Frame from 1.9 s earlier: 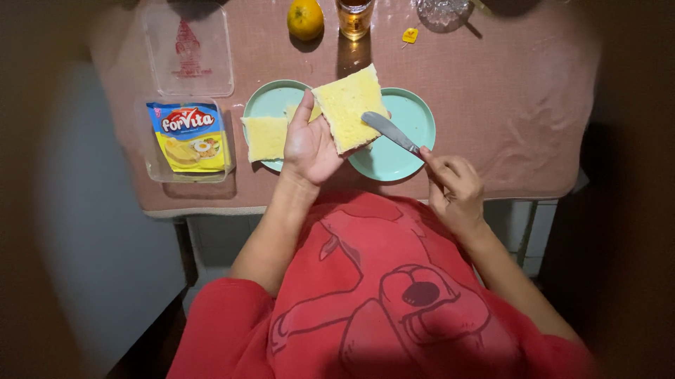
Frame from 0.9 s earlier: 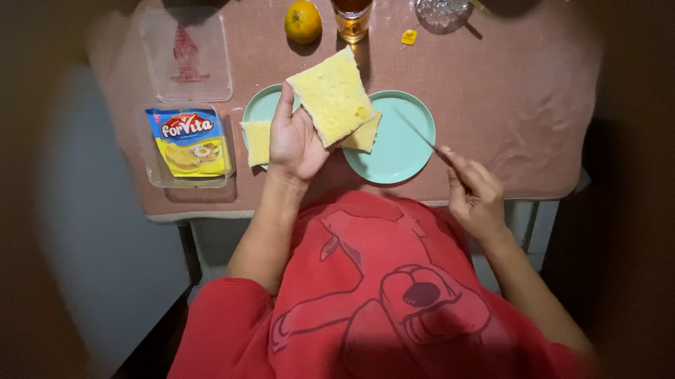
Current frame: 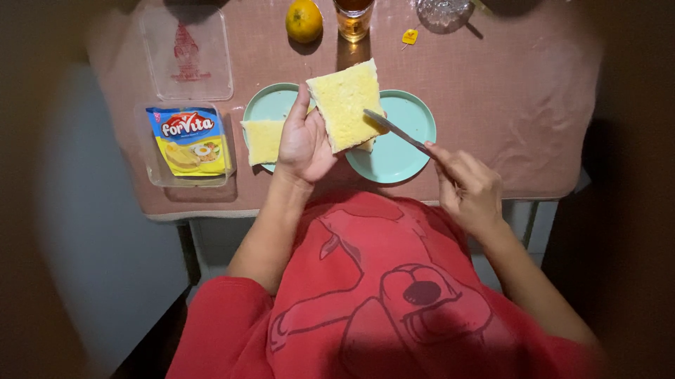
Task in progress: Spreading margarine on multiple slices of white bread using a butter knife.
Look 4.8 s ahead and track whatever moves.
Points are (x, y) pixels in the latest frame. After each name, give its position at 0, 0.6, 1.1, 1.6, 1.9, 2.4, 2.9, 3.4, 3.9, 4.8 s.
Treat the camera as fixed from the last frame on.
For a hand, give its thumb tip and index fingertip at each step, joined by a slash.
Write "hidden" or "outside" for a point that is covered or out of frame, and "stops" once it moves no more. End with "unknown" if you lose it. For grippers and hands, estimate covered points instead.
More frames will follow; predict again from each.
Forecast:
butter knife: (416, 143) (395, 143) (398, 164) (394, 154) (410, 127) (395, 139) (409, 127) (420, 122) (419, 121) (411, 138)
buttered white bread slice: (348, 105) (359, 104) (353, 102) (355, 109) (363, 112) (365, 114) (362, 115) (361, 117) (364, 118) (363, 122)
left hand: (299, 84)/(359, 80) (312, 90)/(362, 81) (303, 87)/(360, 80) (307, 87)/(365, 81) (319, 92)/(368, 84) (329, 98)/(366, 87) (324, 96)/(366, 87) (320, 95)/(365, 89) (321, 94)/(371, 89) (322, 97)/(371, 96)
right hand: (439, 166)/(428, 142) (421, 167)/(409, 143) (422, 181)/(406, 162) (419, 174)/(406, 152) (431, 154)/(425, 130) (416, 164)/(406, 140) (428, 157)/(422, 136) (443, 148)/(431, 134) (438, 148)/(434, 126) (433, 163)/(424, 142)

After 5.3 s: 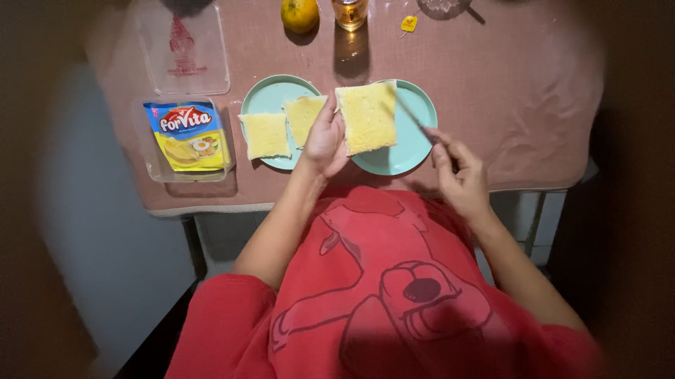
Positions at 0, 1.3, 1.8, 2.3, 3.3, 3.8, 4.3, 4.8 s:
butter knife: (419, 125) (440, 102) (443, 103) (426, 113) (383, 131) (375, 148) (377, 154) (377, 140)
buttered white bread slice: (368, 117) (414, 120) (398, 115) stops
buttered white bread slice: hidden (355, 119) (355, 119) (353, 124) (332, 112) (315, 114) (320, 103) (320, 101)
left hand: (331, 92)/(373, 89) (400, 119)/(390, 95) (342, 105)/(339, 83) (350, 105)/(345, 97) (303, 115)/(323, 92) (261, 97)/(321, 85) stops
right hand: (436, 149)/(430, 130) (445, 126)/(439, 115) (441, 131)/(441, 121) (428, 146)/(425, 132) (401, 169)/(393, 151) (396, 172)/(392, 150) (398, 175)/(385, 153) (399, 164)/(391, 143)

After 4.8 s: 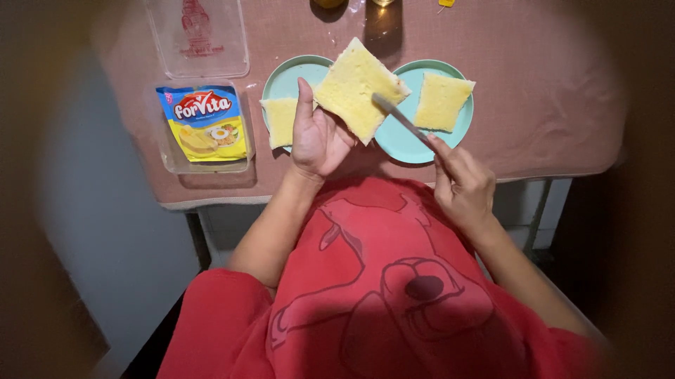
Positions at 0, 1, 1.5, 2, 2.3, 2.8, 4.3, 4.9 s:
butter knife: (416, 132) (410, 136) (408, 142) (410, 122) (420, 130) (443, 125) (431, 117) (416, 115)
buttered white bread slice: (360, 91) (347, 87) (348, 90) (351, 101) (352, 98) (375, 110) (383, 101) (374, 93)
left hand: (297, 81)/(355, 68) (283, 78)/(342, 63) (285, 80)/(342, 67) (296, 79)/(353, 72) (295, 76)/(351, 70) (356, 87)/(360, 76) (401, 140)/(402, 105) (400, 143)/(400, 108)
right hand: (437, 157)/(432, 135) (434, 162)/(421, 148) (433, 161)/(417, 152) (438, 152)/(427, 125) (446, 159)/(435, 134) (453, 151)/(454, 142) (443, 153)/(443, 137) (427, 151)/(432, 141)

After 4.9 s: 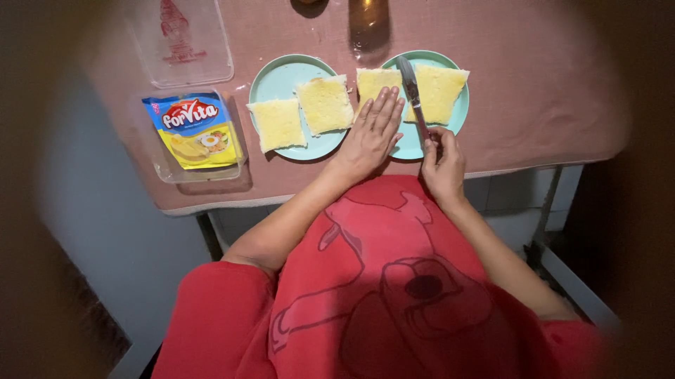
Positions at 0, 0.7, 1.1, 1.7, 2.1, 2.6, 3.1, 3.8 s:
butter knife: (417, 105) (407, 104) (411, 90) stops
blue and yellow ForVita margarine packet: (194, 131) (194, 131) (194, 131) (194, 131) (194, 131) (204, 109) (215, 113) (220, 114)
left hand: (401, 135)/(400, 99) (376, 140)/(373, 99) (363, 138)/(357, 97) (347, 130)/(327, 93) (279, 128)/(245, 99) (209, 119)/(168, 87) (217, 133)/(180, 89) (201, 107)/(171, 81)
right hand: (430, 141)/(434, 131) (426, 131)/(431, 124) (383, 133)/(394, 110) (372, 128)/(375, 106) (308, 134)/(303, 114) (223, 118)/(204, 88) (216, 130)/(196, 75) (204, 122)/(191, 77)

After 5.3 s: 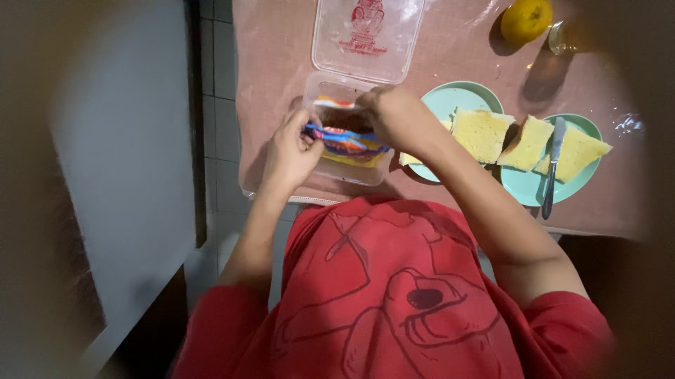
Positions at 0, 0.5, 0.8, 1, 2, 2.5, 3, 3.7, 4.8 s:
blue and yellow ForVita margarine packet: (346, 145) (354, 129) (347, 124) stops
orange and brown Bella sprinkles packet: (343, 112) (391, 101) (421, 132) (439, 144) (512, 167) (524, 148) (512, 143) (512, 141) (494, 136)
left hand: (317, 140)/(314, 124) (331, 127)/(335, 92) (386, 132)/(389, 102) (424, 146)/(416, 115) (502, 143)/(515, 127) (539, 197)/(533, 119) (477, 157)/(509, 106) (471, 142)/(493, 113) (441, 118)/(451, 103)
right hand: (368, 118)/(362, 108) (421, 117)/(415, 99) (449, 151)/(448, 133) (468, 167)/(469, 150) (503, 159)/(475, 160) (520, 153)/(503, 136) (522, 154)/(509, 133) (511, 155)/(509, 133) (496, 160)/(503, 142)

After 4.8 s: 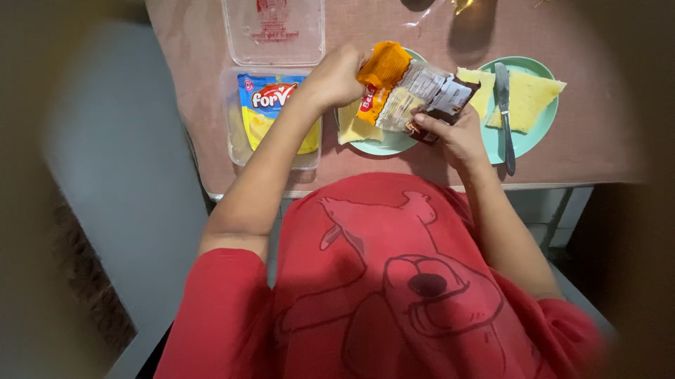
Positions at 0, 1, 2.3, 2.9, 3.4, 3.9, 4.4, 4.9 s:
left hand: (359, 86)/(366, 70) (362, 100)/(380, 77) (371, 83)/(385, 63) (379, 93)/(385, 74) (372, 87)/(383, 70) (370, 88)/(381, 72) (371, 90)/(383, 72) (373, 95)/(380, 77)

